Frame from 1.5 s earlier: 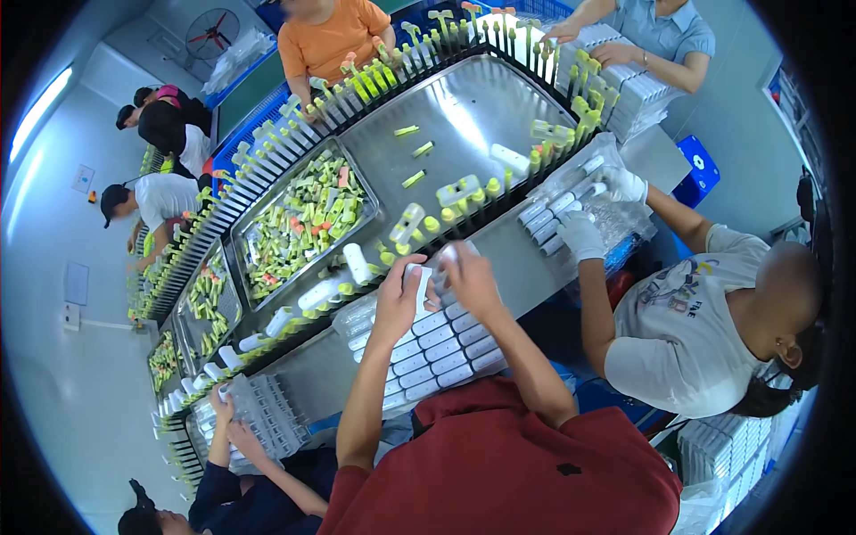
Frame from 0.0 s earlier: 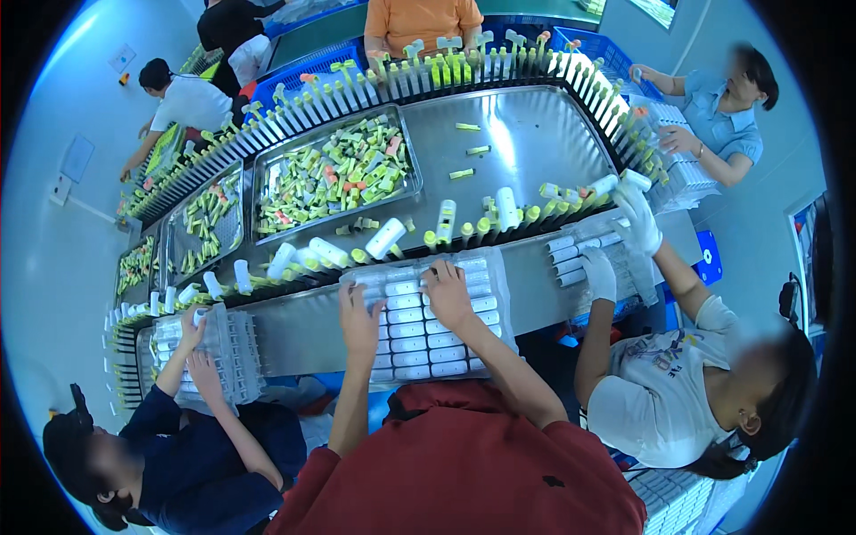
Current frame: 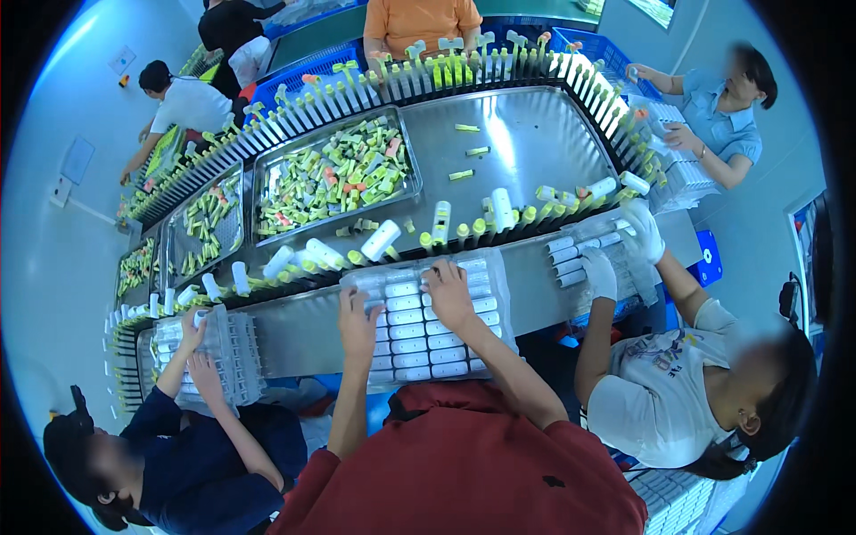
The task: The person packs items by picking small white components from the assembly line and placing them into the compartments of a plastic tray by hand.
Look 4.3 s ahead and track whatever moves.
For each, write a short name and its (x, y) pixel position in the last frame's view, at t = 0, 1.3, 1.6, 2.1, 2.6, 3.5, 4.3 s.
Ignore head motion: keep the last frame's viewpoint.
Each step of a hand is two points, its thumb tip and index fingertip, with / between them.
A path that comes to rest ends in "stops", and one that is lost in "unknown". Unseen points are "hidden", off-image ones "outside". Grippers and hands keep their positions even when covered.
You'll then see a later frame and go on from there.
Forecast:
white plastic shell: (370, 302) (367, 323) (367, 323) hidden hidden hidden hidden
white plastic shell: (433, 274) (399, 305) hidden hidden hidden hidden hidden
white plastic shell: hidden (284, 253) (255, 271) hidden hidden hidden hidden
white plastic shell: hidden (379, 233) (339, 242) hidden hidden hidden hidden
white plastic shell: hidden hidden hidden hidden (369, 260) (401, 307) hidden
left hand: (380, 306)/(367, 296) (287, 246)/(281, 261) (254, 260)/(253, 266) (407, 298)/(402, 284) (376, 262)/(361, 251) (340, 298)/(311, 280) (404, 305)/(394, 286)
right hand: (425, 289)/(426, 278) (370, 246)/(383, 229) (341, 260)/(345, 230) (427, 305)/(430, 292) (429, 306)/(436, 293) (480, 229)/(482, 230) (353, 244)/(353, 225)

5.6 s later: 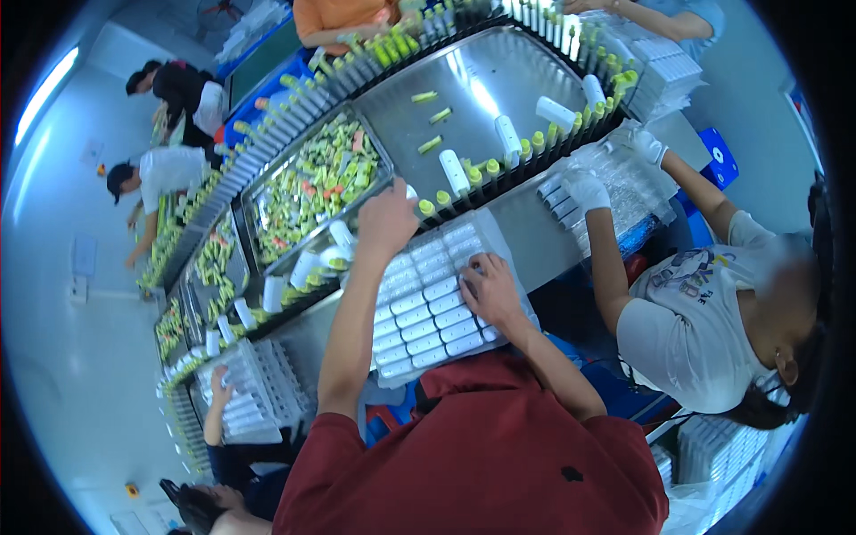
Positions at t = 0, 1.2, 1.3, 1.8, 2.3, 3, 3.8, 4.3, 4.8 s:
white plastic shell: (407, 193) (377, 317) (379, 320) (366, 314) (398, 310) stops
white plastic shell: hidden (466, 282) (467, 283) (468, 283) (468, 285) (564, 126) hidden hidden hidden
left hand: (412, 203)/(398, 196) (392, 312)/(382, 310) (393, 318)/(382, 314) (374, 310)/(365, 305) (381, 303)/(396, 301) (385, 301)/(397, 296) (384, 306)/(396, 301) (382, 303)/(394, 299) (392, 307)/(388, 298)
right hand: (463, 285)/(466, 274) (459, 282)/(463, 276) (460, 283)/(464, 276) (460, 284)/(464, 277) (460, 285)/(465, 279) (550, 120)/(560, 120) (402, 107)/(403, 103) (358, 239)/(366, 234) (441, 284)/(434, 274)

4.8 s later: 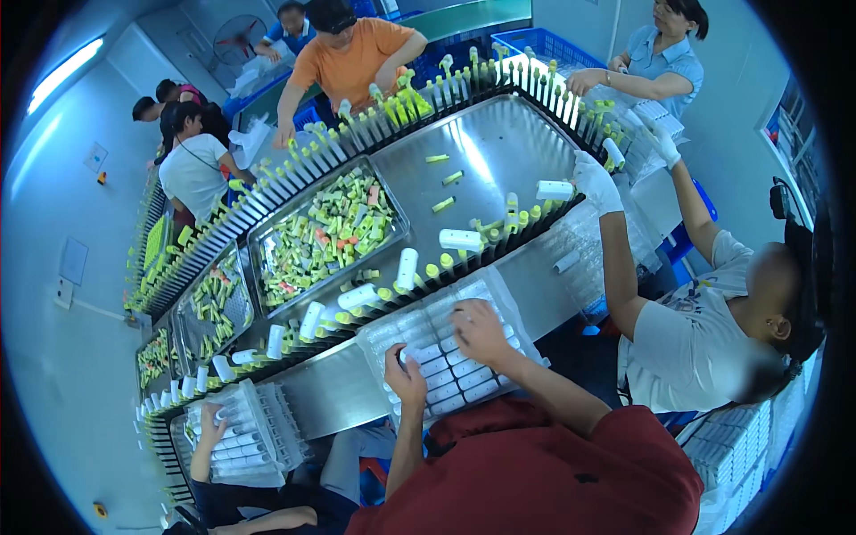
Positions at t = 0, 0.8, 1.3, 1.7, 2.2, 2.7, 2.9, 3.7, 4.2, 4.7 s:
white plastic shell: hidden (430, 252) (367, 275) (374, 318) (384, 366) (403, 373) (405, 374) (384, 372) hidden hidden
white plastic shell: hidden hidden hidden hidden hidden (492, 236) (448, 218) hidden hidden hidden
left hand: (407, 354)/(403, 346) (436, 265)/(424, 252) (375, 271)/(362, 280) (325, 282)/(305, 274) (387, 364)/(379, 354) (412, 368)/(397, 359) (414, 375)/(396, 366) (384, 377)/(375, 368) (471, 238)/(460, 242) (466, 241)/(450, 241)
right hand: (458, 330)/(452, 320) (477, 329)/(480, 321) (477, 329)/(480, 323) (485, 326)/(486, 321) (491, 350)/(495, 330) (489, 229)/(496, 239) (439, 219)/(455, 220) (391, 335)/(383, 304) (498, 365)/(498, 347) (492, 361)/(494, 345)

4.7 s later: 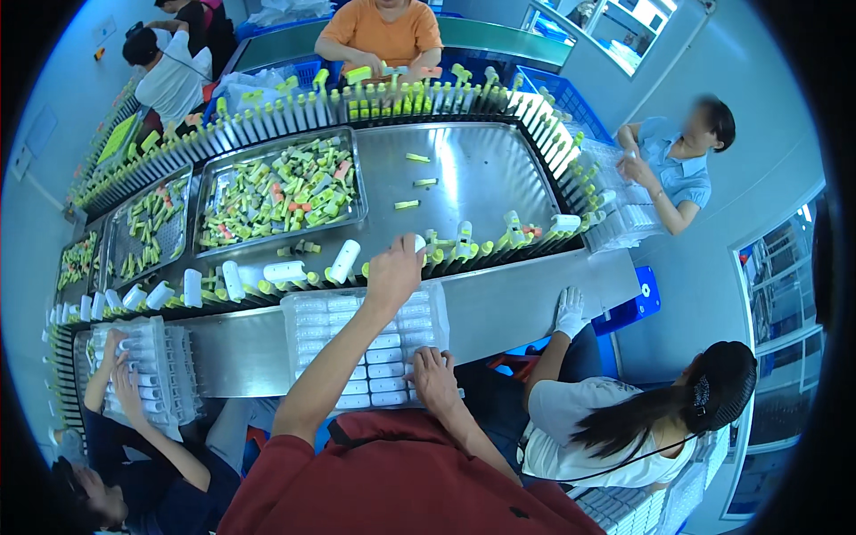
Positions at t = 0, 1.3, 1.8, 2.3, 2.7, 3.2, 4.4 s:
white plastic shell: hidden (283, 276) (379, 327) hidden hidden hidden hidden
white plastic shell: hidden hidden (293, 258) (314, 351) hidden hidden hidden
white plastic shell: hidden hidden hidden (370, 241) (301, 262) hidden hidden
white plastic shell: hidden hidden hidden hidden hidden (345, 257) (330, 339)
left hand: (420, 253)/(405, 248) (342, 347)/(340, 328) (298, 263)/(286, 259) (322, 352)/(311, 335) (351, 361)/(340, 348) (352, 257)/(341, 257) (337, 343)/(333, 337)
right hand: (406, 375)/(413, 360) (294, 313)/(298, 285) (363, 343)/(368, 332) (360, 237)/(379, 243) (299, 288)/(310, 262) (375, 366)/(376, 350) (370, 377)/(378, 373)

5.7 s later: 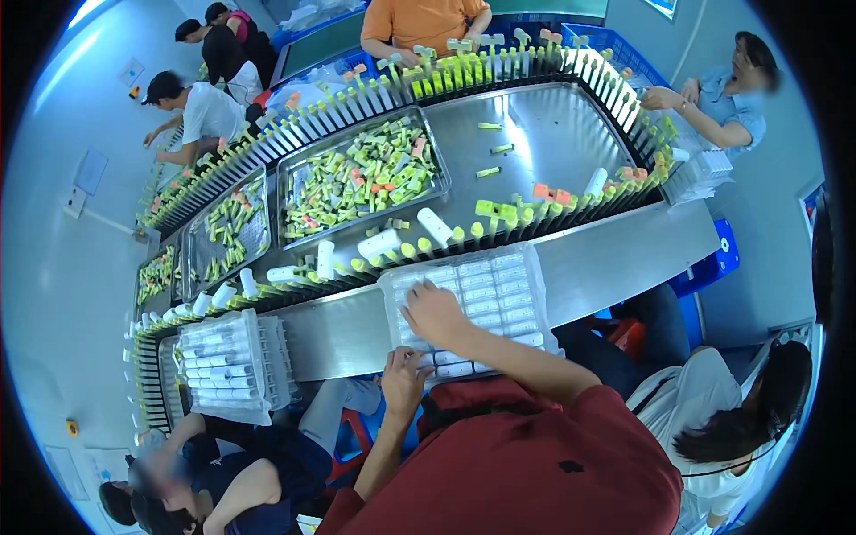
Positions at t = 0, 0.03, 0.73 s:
left hand: (424, 365)/(419, 358) (425, 367)/(420, 359) (421, 239)/(412, 230)
right hand: (407, 306)/(410, 287) (417, 322)/(418, 305) (445, 335)/(443, 322)

